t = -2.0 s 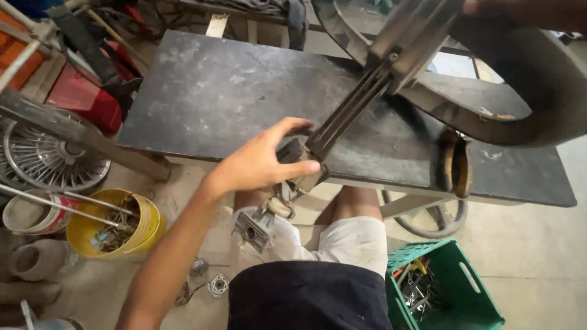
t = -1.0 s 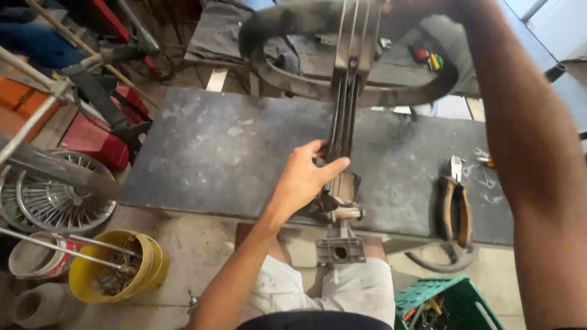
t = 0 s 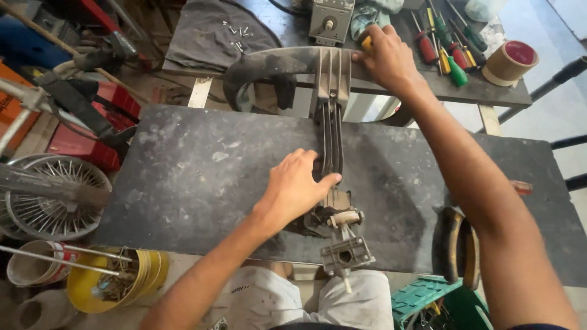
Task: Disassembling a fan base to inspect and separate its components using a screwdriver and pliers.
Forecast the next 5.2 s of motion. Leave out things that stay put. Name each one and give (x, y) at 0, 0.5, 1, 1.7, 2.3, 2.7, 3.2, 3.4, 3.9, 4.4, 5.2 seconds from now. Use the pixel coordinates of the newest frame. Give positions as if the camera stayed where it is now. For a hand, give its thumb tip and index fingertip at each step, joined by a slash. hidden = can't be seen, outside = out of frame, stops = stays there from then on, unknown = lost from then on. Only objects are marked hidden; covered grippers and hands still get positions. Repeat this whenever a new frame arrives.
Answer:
yellow-handled screwdriver: (367, 42) (381, 11) (354, 32) (355, 25) (356, 14) (371, 10) (355, 8) (357, 12) (348, 15) (359, 7) outside
left hand: (338, 175)/(317, 164) (344, 55)/(352, 54) (345, 77)/(342, 66) (343, 75)/(340, 72) (346, 76)/(336, 76) (351, 67)/(342, 61) (356, 62)/(337, 59) (352, 62)/(346, 55) (359, 67)/(335, 61) (349, 79)/(333, 73) (336, 101)/(329, 100)
right hand: (353, 56)/(365, 37) outside outside outside outside outside (337, 6)/outside (339, 7)/outside (329, 12)/outside (339, 1)/outside outside

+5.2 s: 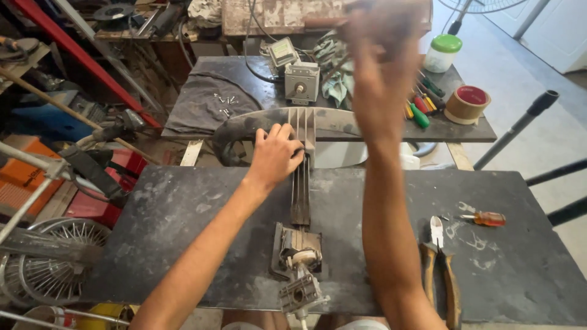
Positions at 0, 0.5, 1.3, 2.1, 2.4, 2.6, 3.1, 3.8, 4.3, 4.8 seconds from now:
curved gray fan base: (301, 131) (301, 131) (301, 131) (301, 131) (301, 131) (301, 131) (301, 131) (304, 131) (303, 135) (308, 168)
ribbed fan neck with gearbox: (300, 226) (300, 226) (300, 226) (300, 226) (300, 226) (300, 226) (300, 226) (312, 261) (345, 235) (341, 234)
yellow-handled screwdriver: (353, 50) (409, 161) (463, 267) (536, 265) (510, 272) (493, 277) (436, 250) (439, 253) stops
black and orange cutting pliers: (438, 261) (438, 261) (458, 269) (511, 275) (497, 272) stops
short metal screw: hidden (233, 171) (434, 229) (437, 234) stops
left hand: (303, 151)/(298, 151) (230, 173)/(228, 171) (434, 238)/(433, 232) (444, 309)/(396, 259) (466, 329)/(462, 295) outside (215, 224)/(208, 208) (314, 106)/(307, 109) (305, 99)/(296, 99) (278, 224)/(298, 215)
right hand: (353, 17)/(363, 9) outside (440, 282)/(471, 255) (527, 276)/(535, 252) unknown

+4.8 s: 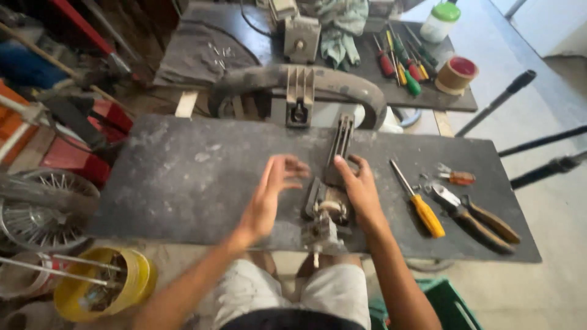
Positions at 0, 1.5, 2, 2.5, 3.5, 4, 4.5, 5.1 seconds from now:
ribbed fan neck with gearbox: (333, 185) (303, 213) stops
short metal screw: (415, 187) (415, 187) (415, 187) (415, 187) (415, 187) (415, 187) (415, 187) (418, 200)
small silver washer: hidden (410, 251) (408, 249) (434, 189) (428, 196) (425, 199) (422, 202) (416, 200)
left hand: (282, 165)/(298, 162) (254, 276)/(249, 271) (294, 278)/(289, 270) (284, 285)/(281, 277) (261, 291)/(257, 284) (277, 285)/(274, 280) (266, 288)/(262, 285) (273, 291)/(271, 284)
right hand: (338, 156)/(352, 156) (381, 276)/(383, 272) (407, 256)/(411, 250) (435, 200)/(437, 189) (390, 227)/(408, 209) (408, 227)/(416, 205) (420, 202)/(425, 200) (413, 207)/(417, 201)

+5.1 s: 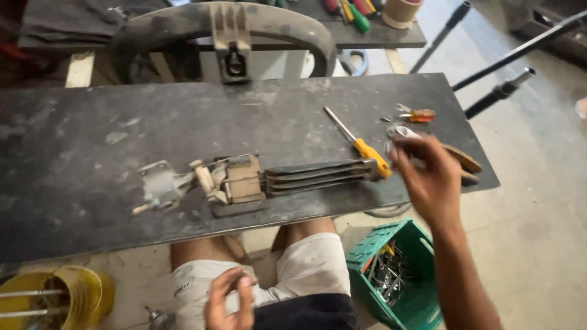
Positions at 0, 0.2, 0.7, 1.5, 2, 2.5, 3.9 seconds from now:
short metal screw: (391, 145) (334, 229) (299, 253) (295, 266) stops
small silver washer: (391, 145) (334, 229) (301, 253) (299, 263) (297, 266) stops
left hand: (246, 277)/(243, 270) (304, 280)/(293, 262) (294, 265)/(294, 255) (279, 269)/(283, 264) (281, 268)/(285, 262) (278, 268)/(291, 264) (296, 270)/(287, 250)
right hand: (387, 154)/(391, 145) (341, 231)/(339, 224) (301, 262)/(303, 248) (300, 275)/(307, 266) (298, 278)/(309, 266) (304, 272)/(304, 264) (303, 265)/(302, 287)

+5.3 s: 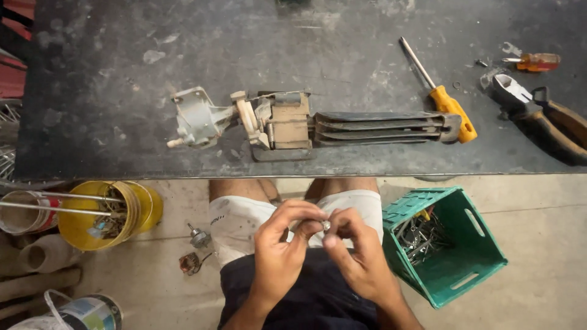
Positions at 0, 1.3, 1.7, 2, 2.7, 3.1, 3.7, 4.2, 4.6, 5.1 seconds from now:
ribbed fan neck with gearbox: (313, 127) (313, 127) (313, 127) (313, 127) (313, 127) (321, 125) (342, 144) (333, 149) (329, 148) (325, 165)
short metal screw: (325, 225) (328, 230) (326, 227) (333, 221) (490, 79) (478, 88) (462, 98) stops
small silver washer: (326, 225) (328, 230) (326, 227) (335, 221) (490, 79) (479, 87) (465, 98) stops
left hand: (320, 219)/(322, 219) (322, 229)/(326, 221) (318, 223)/(333, 216) (327, 224)/(331, 216) (252, 204)/(240, 184) (254, 155)/(248, 129) (242, 127)/(248, 119) (272, 105)/(273, 94) (266, 98)/(284, 95) (268, 84)/(279, 107)
right hand: (329, 234)/(333, 236) (324, 240)/(333, 227) (327, 235)/(334, 224) (337, 224)/(341, 215) (479, 103)/(491, 74) (442, 159)/(445, 108) (467, 143)/(467, 131) (440, 186)/(442, 158) (450, 178)/(441, 174) (425, 241)/(413, 223)

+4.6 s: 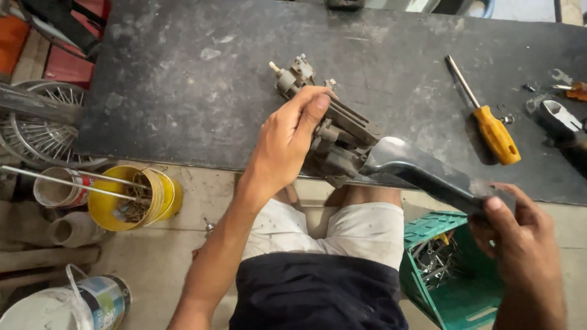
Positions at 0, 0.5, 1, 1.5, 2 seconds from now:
ribbed fan neck with gearbox: (371, 154) (364, 171) (365, 164) (389, 163) (384, 164)
left hand: (322, 101)/(333, 100) (331, 87)/(330, 111) (385, 78)/(370, 102) (420, 86)/(392, 114) (417, 86)/(384, 117)
right hand: (487, 198)/(476, 194) (451, 261)/(439, 242) (416, 257)/(378, 275) (422, 260)/(388, 278) (409, 265)/(369, 275)

